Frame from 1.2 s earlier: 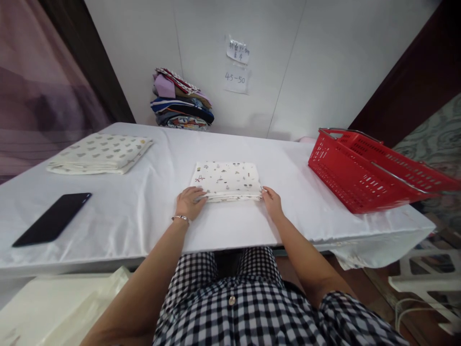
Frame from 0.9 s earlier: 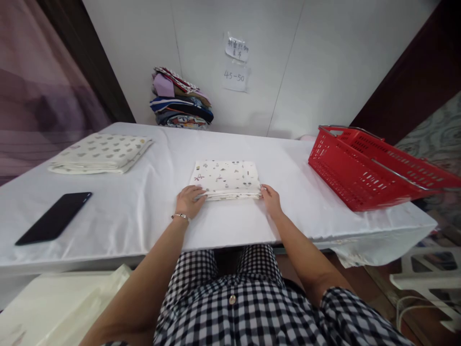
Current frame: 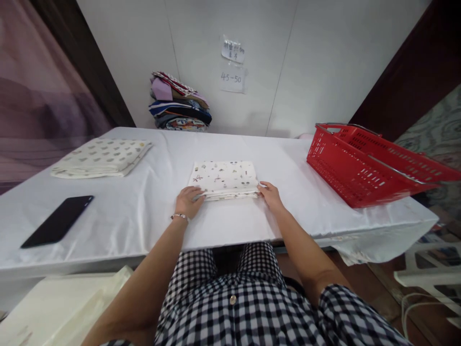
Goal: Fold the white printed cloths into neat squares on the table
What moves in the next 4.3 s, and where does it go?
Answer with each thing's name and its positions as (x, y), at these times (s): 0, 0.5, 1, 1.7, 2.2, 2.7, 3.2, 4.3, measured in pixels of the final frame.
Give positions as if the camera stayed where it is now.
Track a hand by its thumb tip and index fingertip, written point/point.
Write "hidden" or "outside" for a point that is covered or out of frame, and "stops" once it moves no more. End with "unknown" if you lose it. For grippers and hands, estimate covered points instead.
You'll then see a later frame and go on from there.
left hand: (203, 196)/(204, 193) (203, 195)/(204, 193) (203, 195)/(204, 193) (203, 195)/(204, 193) (207, 195)/(207, 190) (253, 192)/(256, 189) (250, 193)/(252, 196) (186, 201)/(189, 193)
right hand: (257, 185)/(258, 182) (260, 193)/(261, 192) (257, 197)/(253, 194) (262, 194)/(258, 196) (261, 195)/(257, 195) (260, 194)/(256, 194) (260, 194)/(256, 191) (259, 196)/(252, 190)

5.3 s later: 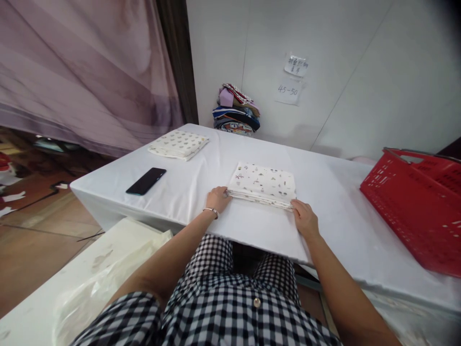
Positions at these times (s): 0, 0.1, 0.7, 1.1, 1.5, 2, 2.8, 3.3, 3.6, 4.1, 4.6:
left hand: (229, 197)/(228, 193) (229, 196)/(229, 193) (228, 192)/(228, 190) (226, 192)/(227, 186) (225, 194)/(231, 188) (238, 194)/(243, 186) (239, 195)/(243, 187) (238, 192)/(241, 187) (249, 198)/(254, 191) (248, 198)/(253, 192) (253, 190)/(254, 184)
right hand: (296, 209)/(290, 202) (296, 209)/(290, 202) (297, 209)/(291, 202) (296, 209)/(289, 203) (296, 209)/(289, 203) (295, 209)/(289, 203) (296, 209)/(287, 203) (295, 209)/(287, 204) (296, 209)/(288, 204) (259, 199)/(261, 188) (266, 191)/(269, 182)

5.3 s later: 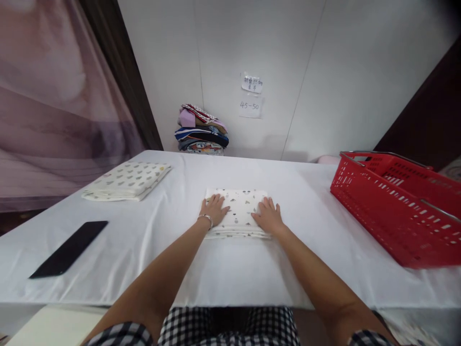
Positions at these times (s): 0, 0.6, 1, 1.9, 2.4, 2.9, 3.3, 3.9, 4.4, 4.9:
left hand: (228, 207)/(224, 198) (228, 206)/(224, 198) (228, 206)/(225, 197) (203, 229)/(205, 221) (202, 234)/(204, 222) (201, 236)/(205, 223) (200, 239)/(205, 225) (200, 238)/(204, 227) stops
right hand: (252, 210)/(258, 200) (246, 203)/(251, 195) (247, 233)/(248, 220) (249, 234)/(250, 221) stops

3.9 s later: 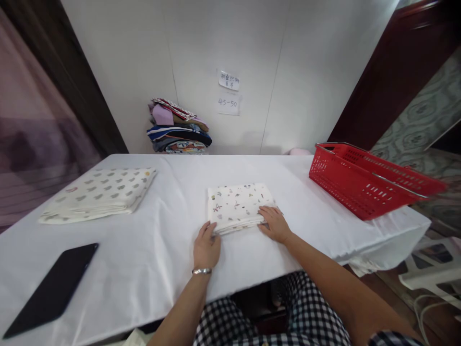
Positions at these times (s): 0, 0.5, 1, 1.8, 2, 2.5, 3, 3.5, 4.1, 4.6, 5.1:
white folded cloth with small colorful prints: (240, 207) (242, 206) (243, 205) (245, 206) (245, 206) (245, 204) (244, 206) (248, 209) (246, 208) (249, 214) (248, 213)
left hand: (216, 235)/(216, 225) (212, 234)/(212, 224) (213, 234)/(212, 225) (215, 235)/(216, 222) (217, 236)/(216, 220) (219, 233)/(219, 217) (218, 232)/(220, 219) (222, 239)/(224, 225) (221, 236)/(227, 225) (229, 243)/(231, 230) (232, 234)/(233, 229)
right hand: (261, 225)/(257, 212) (260, 224)/(257, 212) (261, 224)/(257, 213) (263, 223)/(258, 214) (262, 223)/(258, 214) (262, 223)/(258, 213) (278, 219)/(266, 211) (286, 224)/(274, 214) (279, 218)/(268, 212) (279, 229)/(270, 223) (266, 226)/(261, 224)

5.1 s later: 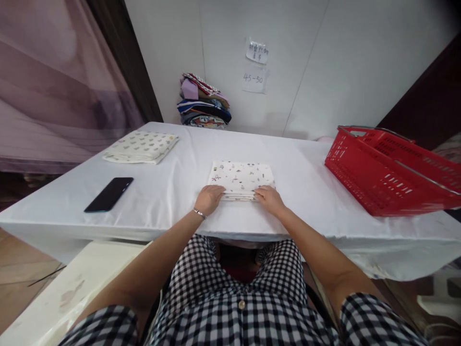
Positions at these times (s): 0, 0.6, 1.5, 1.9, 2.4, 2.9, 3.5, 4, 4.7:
white folded cloth with small colorful prints: (241, 180) (241, 180) (240, 181) (241, 182) (241, 182) (242, 183) (242, 182) (241, 182) (255, 180)
left hand: (223, 193)/(226, 190) (226, 197)/(229, 189) (228, 192)/(228, 186) (228, 182)/(224, 176) (229, 183)/(224, 176) (230, 177)/(224, 169) (230, 176)/(224, 169) (217, 180)/(212, 174) (220, 183)/(218, 174)
right hand: (256, 195)/(253, 193) (256, 199)/(252, 194) (254, 185)/(254, 177) (256, 187)/(258, 182) (251, 178)/(257, 172) (252, 177)/(257, 170) (257, 184)/(258, 181) (266, 201)/(262, 192) (251, 211)/(248, 200)

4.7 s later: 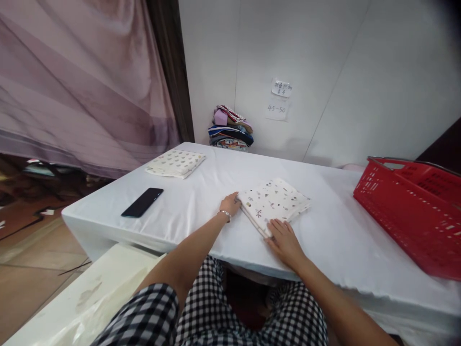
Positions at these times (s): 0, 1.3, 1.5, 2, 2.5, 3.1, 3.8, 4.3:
white folded cloth with small colorful prints: (274, 204) (266, 206) (266, 205) (262, 203) (263, 203) (263, 205) stops
left hand: (238, 202)/(237, 193) (265, 227)/(267, 217) (263, 227)/(266, 217) (279, 245)/(281, 229) (277, 243)/(280, 230) (274, 243)/(274, 233) (277, 250)/(275, 233) (272, 246)/(276, 230)
right hand: (268, 238)/(266, 225) (278, 226)/(274, 217) (268, 225)/(268, 215) (280, 204)/(278, 201) (296, 192)/(296, 187) (298, 197)/(295, 194) (300, 202)/(302, 198) (285, 233)/(284, 230)

